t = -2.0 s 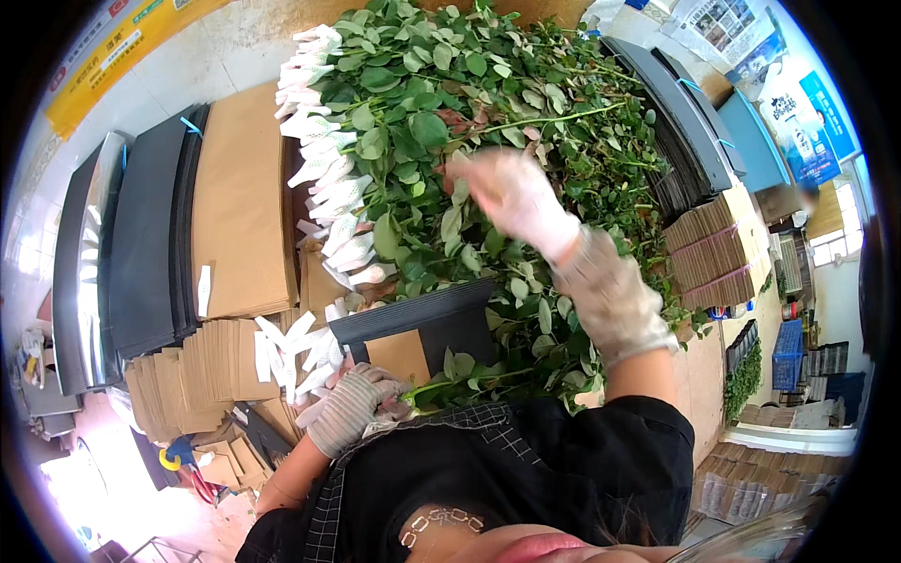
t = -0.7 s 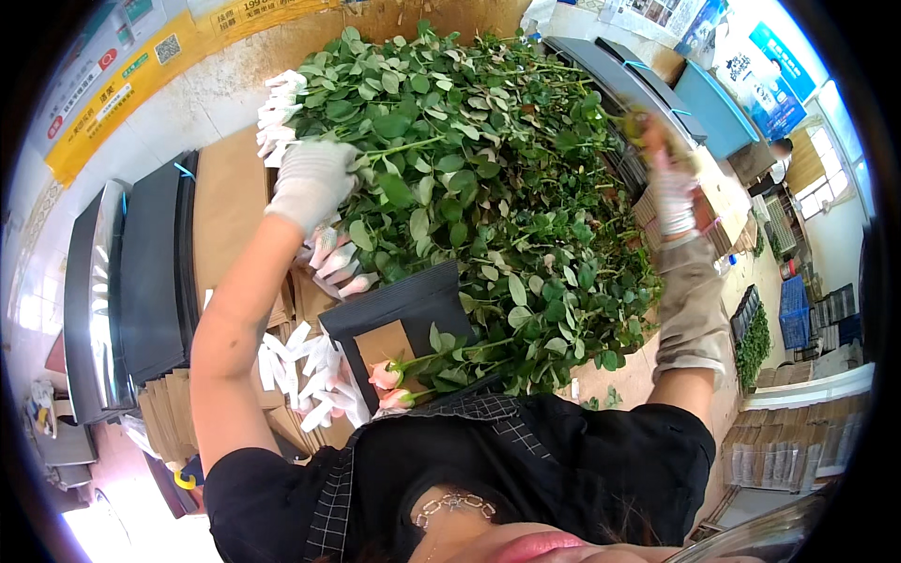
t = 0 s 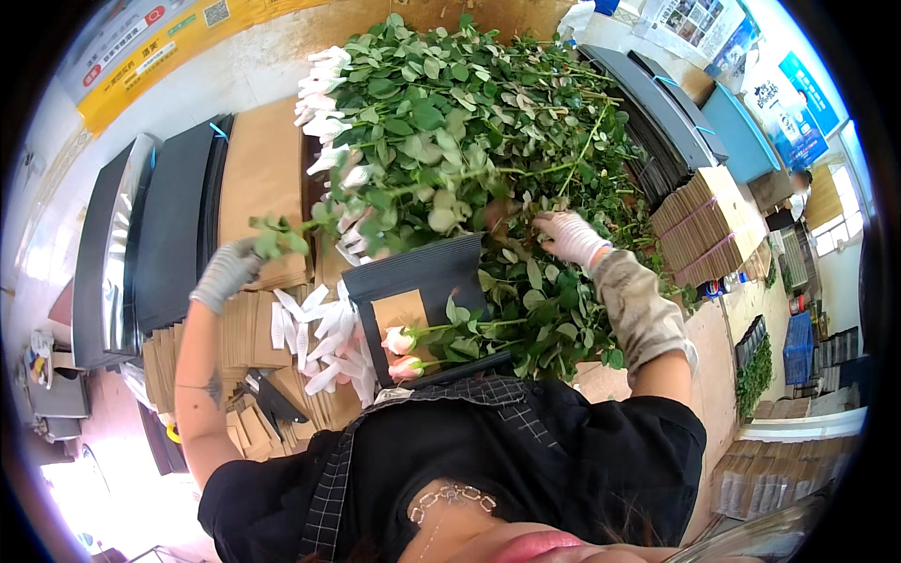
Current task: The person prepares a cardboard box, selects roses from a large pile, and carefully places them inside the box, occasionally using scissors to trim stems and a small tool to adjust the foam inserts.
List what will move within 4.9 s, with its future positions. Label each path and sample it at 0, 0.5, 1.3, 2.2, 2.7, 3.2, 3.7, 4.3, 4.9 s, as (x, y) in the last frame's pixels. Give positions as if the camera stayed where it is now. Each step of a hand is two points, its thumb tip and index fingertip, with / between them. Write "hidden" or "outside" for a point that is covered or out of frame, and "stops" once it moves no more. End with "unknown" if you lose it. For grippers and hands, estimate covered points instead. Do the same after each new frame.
red-handled scissors: (204, 470) (204, 470) (204, 470) (145, 455) (497, 302) (651, 206) (625, 146) (607, 124) (638, 130)
long leafy rose stem: (387, 194) (395, 231) hidden hidden hidden hidden hidden hidden hidden
left hand: (257, 257)/(258, 248) (304, 299)/(311, 291) (203, 254)/(190, 232) (167, 485)/(164, 481) (463, 386)/(465, 336) (636, 256)/(648, 237) (520, 197)/(500, 176) (500, 199)/(494, 189) (564, 185)/(538, 148)
right hand: (546, 229)/(542, 214) (414, 230)/(392, 191) (608, 230)/(611, 199) (427, 364)/(403, 345) (492, 358)/(512, 297) (660, 234)/(647, 199) (623, 141)/(614, 141) (597, 116)/(604, 130) (631, 145)/(641, 119)

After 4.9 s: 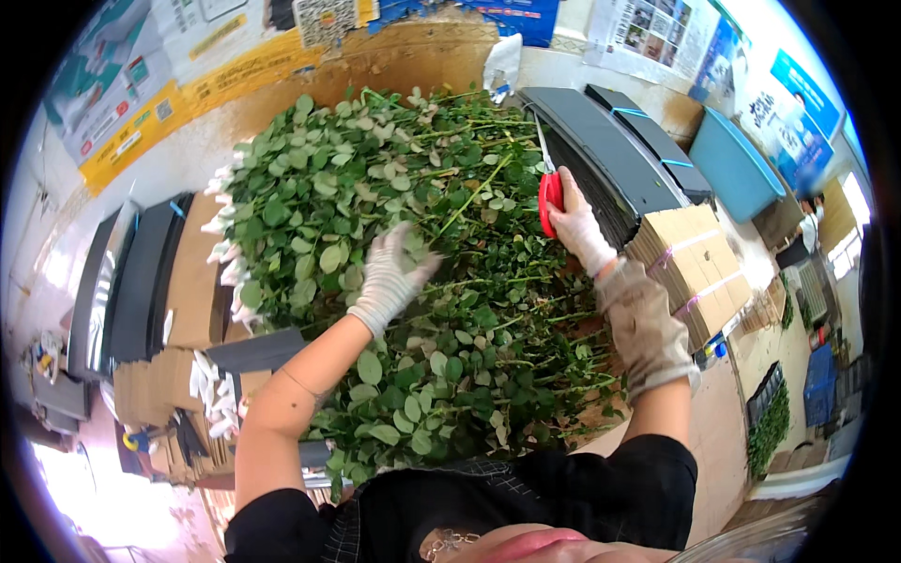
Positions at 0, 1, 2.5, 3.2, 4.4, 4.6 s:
red-handled scissors: (548, 183) (171, 484) (152, 470) stops
leafy shoot with reddish tip: hidden hidden (445, 248) (477, 226) hidden hidden
left hand: (429, 268)/(403, 227) (158, 486)/(162, 485) (283, 441)/(277, 409) (250, 400)/(248, 369) (248, 238)/(244, 224) (248, 264)/(245, 254)
right hand: (539, 203)/(557, 167) (311, 443)/(275, 419) (457, 233)/(452, 227) (489, 241)/(503, 229) (632, 481)/(660, 474) (528, 366)/(534, 335)

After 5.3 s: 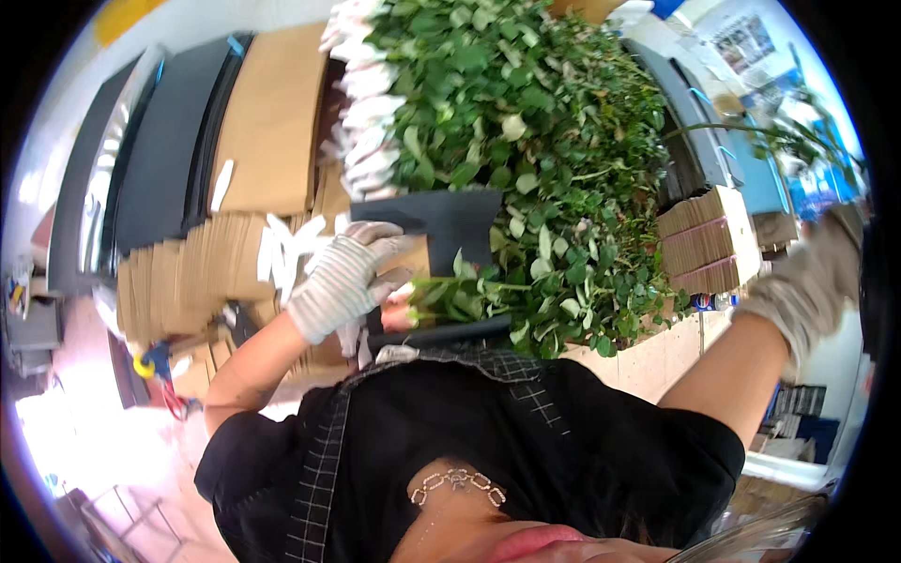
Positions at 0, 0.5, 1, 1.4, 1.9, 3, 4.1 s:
pink rose with leafy stem: (795, 141) (536, 209) (489, 270) (495, 271) (485, 269) (493, 275) (489, 279)
white mesh bud sleeve: hidden (442, 219) (400, 288) (394, 286) (398, 283) hidden hidden
left hand: (404, 269)/(408, 244) (413, 301)/(416, 275) (403, 327)/(414, 305) (396, 315)/(404, 290) (371, 296)/(366, 287) (419, 321)/(417, 285) (410, 322)/(413, 303)
right hand: (733, 98)/(741, 89) (505, 215)/(475, 192) (442, 279)/(429, 267) (434, 290)/(432, 281) (432, 280)/(431, 272) (443, 291)/(423, 272) outside

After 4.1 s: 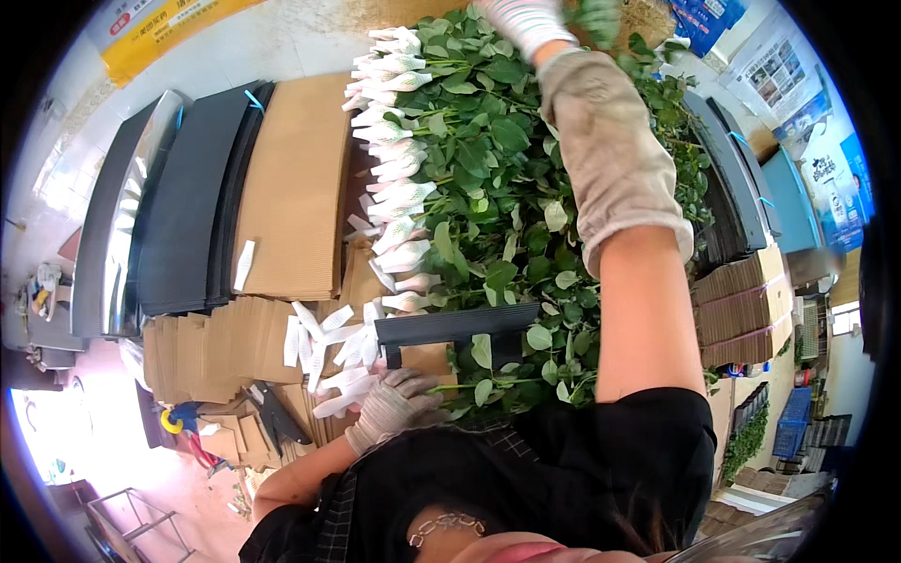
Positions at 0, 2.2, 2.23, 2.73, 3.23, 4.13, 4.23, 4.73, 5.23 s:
pink rose with long branching stem: (598, 21) (747, 243) (754, 251) (762, 252) (836, 298) (822, 355) (845, 385) (713, 423) (604, 359)
white mesh bud sleeve: hidden hidden hidden hidden hidden hidden hidden (530, 397) (290, 386)
leafy rose with sleeved bud: hidden (626, 287) (635, 293) (707, 329) (642, 156) (655, 75) (654, 86) hidden hidden
left hand: (436, 416)/(439, 400) (604, 315)/(572, 294) (608, 317)/(579, 297) (675, 342)/(681, 337) (593, 144)/(589, 130) (568, 68)/(558, 49) (554, 97)/(545, 65) (550, 468)/(581, 323) (186, 383)/(246, 392)

